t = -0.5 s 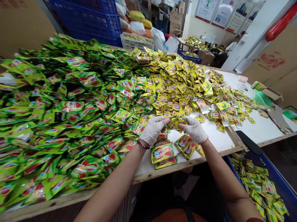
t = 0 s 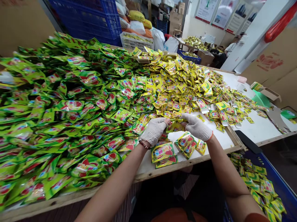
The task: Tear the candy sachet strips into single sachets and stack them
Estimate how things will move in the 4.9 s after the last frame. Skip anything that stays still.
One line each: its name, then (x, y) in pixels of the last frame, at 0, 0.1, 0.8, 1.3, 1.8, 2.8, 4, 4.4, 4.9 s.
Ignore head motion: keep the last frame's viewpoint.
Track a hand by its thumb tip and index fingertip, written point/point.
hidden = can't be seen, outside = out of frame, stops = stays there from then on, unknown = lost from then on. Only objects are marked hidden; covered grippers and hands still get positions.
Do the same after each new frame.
green candy sachet: (169, 125) (171, 126) (188, 117) (198, 117) (192, 120) (185, 126) hidden hidden hidden
yellow candy sachet: (178, 124) (177, 128) (191, 116) (200, 115) (197, 118) (187, 125) hidden hidden hidden
green candy sachet: hidden hidden hidden hidden hidden hidden hidden (156, 121) (173, 120)
yellow candy sachet: hidden hidden hidden hidden hidden hidden (188, 111) (189, 116) (179, 119)
left hand: (173, 120)/(168, 127) (174, 121)/(170, 128) (177, 123)/(173, 122) (176, 127)/(181, 120) (181, 128)/(172, 118) (178, 132)/(174, 122) (142, 126)/(140, 122) (155, 117)/(152, 119) (177, 121)/(169, 120)
right hand: (183, 125)/(176, 123) (184, 127)/(175, 126) (190, 117)/(190, 116) (198, 116)/(197, 115) (195, 118)/(195, 117) (185, 125)/(186, 126) (187, 112)/(186, 109) (191, 114)/(192, 117) (179, 117)/(180, 120)

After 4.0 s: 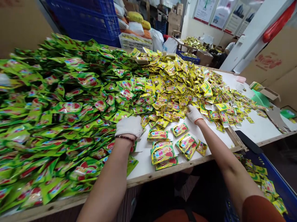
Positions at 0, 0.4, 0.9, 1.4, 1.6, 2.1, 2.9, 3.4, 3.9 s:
green candy sachet: hidden (155, 122) (173, 121) (181, 122) (185, 122) (193, 123) (186, 130) (183, 127) hidden
yellow candy sachet: (187, 111) (189, 116) (179, 119) (195, 113) (202, 111) (194, 120) (187, 128) (185, 126) hidden
left hand: (142, 127)/(140, 123) (155, 118)/(152, 120) (177, 122)/(169, 121) (177, 124)/(172, 120) (176, 125)/(173, 123) (179, 133)/(179, 115) (173, 137)/(175, 128) (173, 135)/(174, 123) (177, 137)/(179, 126)
right hand: (187, 113)/(186, 109) (191, 114)/(193, 118) (179, 118)/(180, 121) (194, 115)/(193, 114) (203, 115)/(201, 114) (195, 119)/(196, 118) (186, 127)/(188, 131) (185, 126)/(185, 125) (184, 133)/(182, 135)

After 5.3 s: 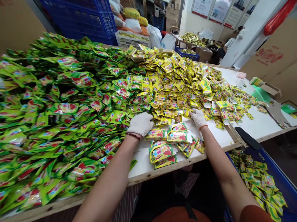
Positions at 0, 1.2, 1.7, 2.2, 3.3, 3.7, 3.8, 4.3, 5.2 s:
green and yellow candy sachets: hidden (172, 118) (180, 114) (192, 107) (189, 116) (181, 120) (180, 122) (181, 123) hidden
watermelon-print packet with white flap: (178, 128) (178, 128) (178, 128) (178, 128) (169, 121) (173, 125) (173, 126) (174, 125) (171, 132)
left hand: (152, 121)/(151, 123) (170, 118)/(167, 117) (174, 122)/(171, 121) (173, 122)/(171, 122) (171, 126)/(166, 116) (171, 130)/(169, 120) (172, 131)/(170, 122) (170, 131)/(170, 121) (175, 136)/(170, 130)
right hand: (189, 112)/(192, 115) (177, 115)/(181, 119) (182, 114)/(183, 111) (192, 99)/(191, 100) (190, 108)/(191, 111) (180, 116)/(184, 121) (179, 117)/(184, 123) (181, 122)/(185, 125) (180, 112)/(181, 115)

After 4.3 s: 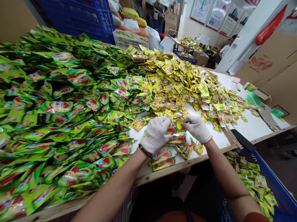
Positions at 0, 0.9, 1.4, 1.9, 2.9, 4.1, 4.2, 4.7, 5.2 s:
watermelon-print packet with white flap: (173, 127) (170, 134) (167, 136) stops
yellow-green packet with white flap: hidden hidden hidden (152, 108) (167, 125) (167, 125) (167, 125) hidden hidden
left hand: (169, 133)/(169, 122) (174, 138)/(169, 132) (167, 123)/(166, 121) (160, 115)/(158, 112) (139, 111)/(138, 112) (171, 116)/(167, 116) (170, 113)/(165, 113) (175, 116)/(168, 118) (173, 117)/(168, 120)
right hand: (181, 124)/(184, 127) (179, 114)/(181, 117) (177, 105)/(182, 108) (177, 120)/(175, 119) (183, 113)/(185, 113) (177, 116)/(181, 120) (179, 114)/(181, 118) (177, 114)/(181, 120) (178, 115)/(181, 114)

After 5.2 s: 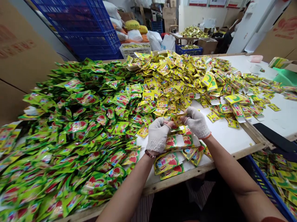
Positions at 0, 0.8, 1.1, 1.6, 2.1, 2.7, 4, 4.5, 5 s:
green and yellow candy sachets: (177, 120) (191, 113) (187, 114) (184, 117) (180, 122) (178, 124) hidden hidden hidden
green and yellow candy sachets: hidden hidden hidden hidden hidden hidden (186, 114) (177, 118) (220, 108)
left hand: (174, 121)/(170, 125) (173, 130)/(170, 125) (174, 130)/(173, 124) (172, 131)/(168, 120) (171, 132)/(170, 122) (170, 131)/(169, 121) (152, 116)/(153, 120) (177, 120)/(175, 119) unknown
right hand: (179, 117)/(184, 115) (186, 108)/(189, 106) (183, 109)/(186, 107) (182, 115)/(183, 113) (180, 119)/(182, 121) (177, 124)/(177, 125) (186, 114)/(184, 112) (177, 120)/(177, 115) (220, 108)/(220, 106)

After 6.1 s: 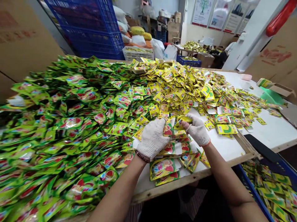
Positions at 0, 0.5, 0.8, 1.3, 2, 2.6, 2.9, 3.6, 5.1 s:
green and yellow candy sachets: (183, 121) (180, 122) (176, 124) (175, 127) hidden hidden hidden hidden hidden
watermelon-print packet with white flap: (168, 129) (167, 129) (168, 131) (167, 129) (171, 134) (171, 144) stops
green and yellow candy sachets: hidden hidden hidden hidden hidden (206, 124) (204, 125) (165, 123) (220, 130)
left hand: (168, 134)/(165, 124) (164, 134)/(163, 122) (165, 134)/(165, 122) (164, 133)/(166, 119) (169, 137)/(171, 122) (146, 121)/(147, 119) (149, 119)/(148, 117) (161, 122)/(160, 122) (202, 150)/(201, 140)
right hand: (181, 121)/(182, 118) (178, 123)/(179, 119) (175, 127)/(173, 128) (176, 127)/(172, 126) (172, 140)/(169, 140) (204, 128)/(207, 125) (201, 129)/(204, 127) (170, 125)/(170, 126) (218, 132)/(217, 130)

